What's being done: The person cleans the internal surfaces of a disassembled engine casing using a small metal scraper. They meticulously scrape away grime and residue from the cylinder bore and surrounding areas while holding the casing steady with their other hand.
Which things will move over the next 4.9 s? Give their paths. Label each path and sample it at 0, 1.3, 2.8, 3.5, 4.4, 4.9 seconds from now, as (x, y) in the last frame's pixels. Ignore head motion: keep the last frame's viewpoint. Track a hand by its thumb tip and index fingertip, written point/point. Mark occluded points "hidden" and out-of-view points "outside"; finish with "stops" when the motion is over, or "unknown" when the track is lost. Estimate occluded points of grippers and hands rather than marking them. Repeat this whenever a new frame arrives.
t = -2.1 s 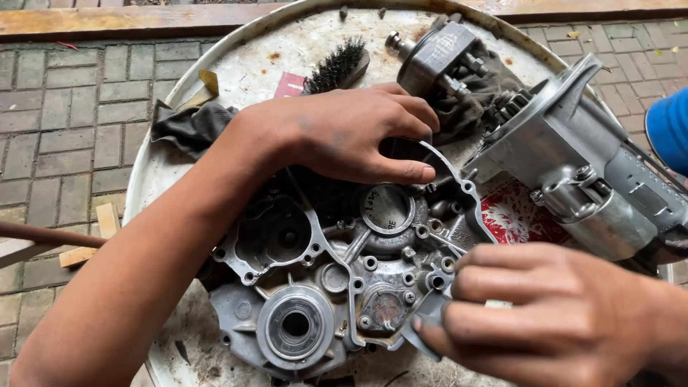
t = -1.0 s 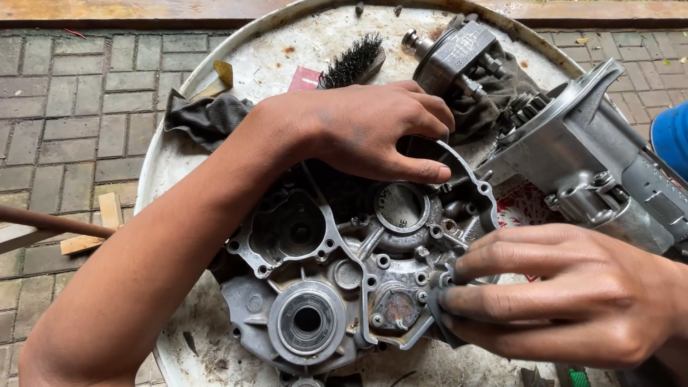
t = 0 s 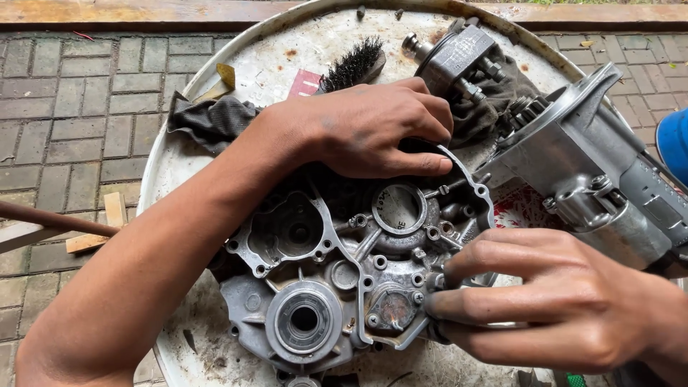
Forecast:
small folded piece of gray sandpaper: (439, 317) (438, 312) (437, 310) (426, 310) (454, 283) (478, 283)
right hand: (470, 349)/(479, 337) (460, 327)/(443, 314) (446, 324)/(438, 309) (434, 313)/(422, 299) (469, 297)/(453, 280) (507, 312)/(474, 276)

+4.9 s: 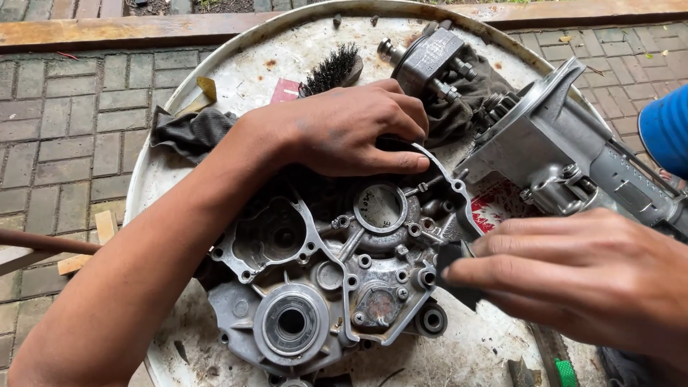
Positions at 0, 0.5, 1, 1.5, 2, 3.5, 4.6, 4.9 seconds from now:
small folded piece of gray sandpaper: (457, 275) (433, 293) (447, 256) (447, 259) (445, 268) (446, 273) (442, 296) (448, 273)
right hand: (486, 301)/(453, 269) (458, 326)/(437, 312) (487, 291)/(454, 277) (472, 308)/(483, 300) (461, 304)/(461, 294) (450, 315)/(466, 305) (449, 336)/(466, 328) (450, 296)/(466, 300)

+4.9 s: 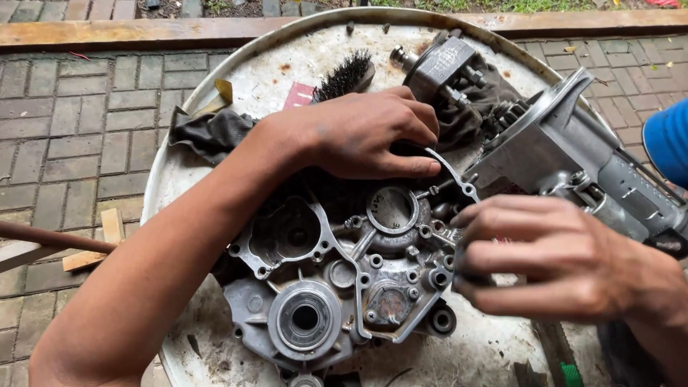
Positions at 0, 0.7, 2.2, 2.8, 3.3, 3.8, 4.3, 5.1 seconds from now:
small folded piece of gray sandpaper: (459, 269) (500, 235) (489, 237) (486, 223) (459, 244) (476, 261) (475, 266) (451, 251)
right hand: (461, 291)/(476, 296) (504, 275)/(502, 247) (507, 265)/(486, 240) (495, 254)/(500, 241) (461, 254)/(416, 210) (472, 269)/(461, 255) (459, 269)/(445, 259) (438, 260)/(438, 242)

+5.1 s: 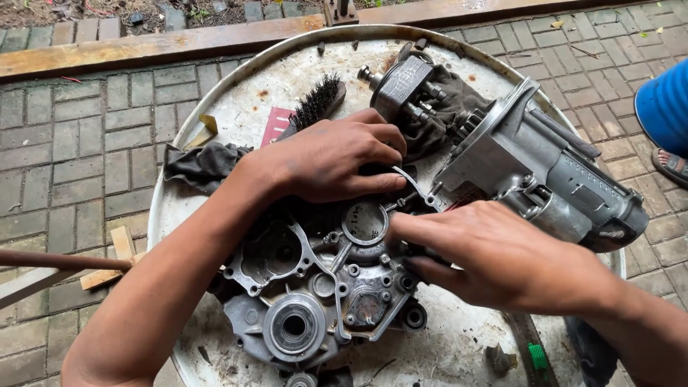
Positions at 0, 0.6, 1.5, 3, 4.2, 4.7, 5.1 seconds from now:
small folded piece of gray sandpaper: (415, 258) (425, 270) (421, 236) hidden hidden (403, 244) (414, 267)
right hand: (405, 267)/(404, 251) (421, 284)/(399, 254) (418, 254)/(399, 216) (396, 266)/(386, 262) (400, 273)/(377, 269) (406, 254)/(393, 228) (411, 272)/(423, 254)

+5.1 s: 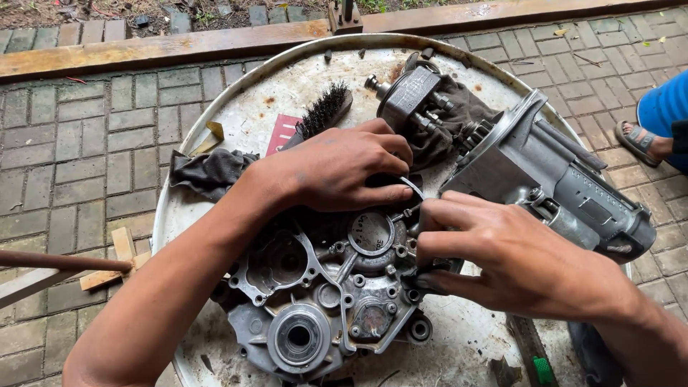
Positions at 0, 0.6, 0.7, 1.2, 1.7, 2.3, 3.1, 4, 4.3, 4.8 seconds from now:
small folded piece of gray sandpaper: (421, 278) (398, 277) (411, 277) (393, 275) (400, 267) (406, 275) (410, 274) (413, 277) (410, 277) (398, 276)
right hand: (418, 283)/(431, 265) (401, 283)/(415, 272) (419, 285)/(423, 270) (400, 280)/(418, 269) (407, 271)/(415, 258) (416, 283)/(395, 256) (420, 287)/(395, 250) (421, 291)/(401, 257) (420, 292)/(399, 259) (405, 284)/(407, 268)

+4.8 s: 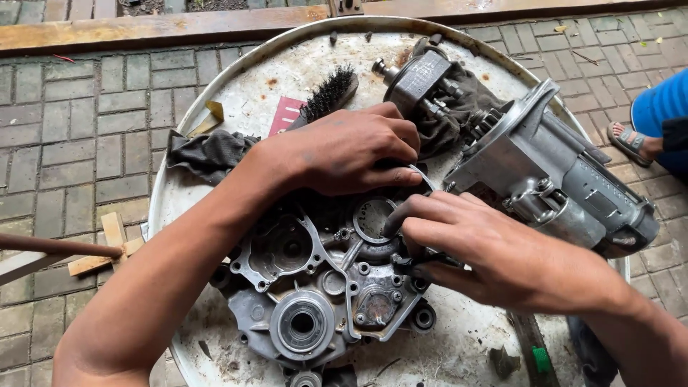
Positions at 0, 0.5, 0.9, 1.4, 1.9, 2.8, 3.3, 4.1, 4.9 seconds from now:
small folded piece of gray sandpaper: (406, 263) (405, 262) (408, 261) (407, 261) (420, 262) (423, 254) (423, 261) (415, 263) (405, 265)
right hand: (414, 272)/(416, 256) (413, 271)/(415, 257) (417, 276)/(416, 257) (412, 270)/(419, 259) (421, 273)/(432, 261) (432, 260)/(425, 243) (443, 274)/(424, 223) (426, 272)/(413, 241) (415, 270)/(409, 247)

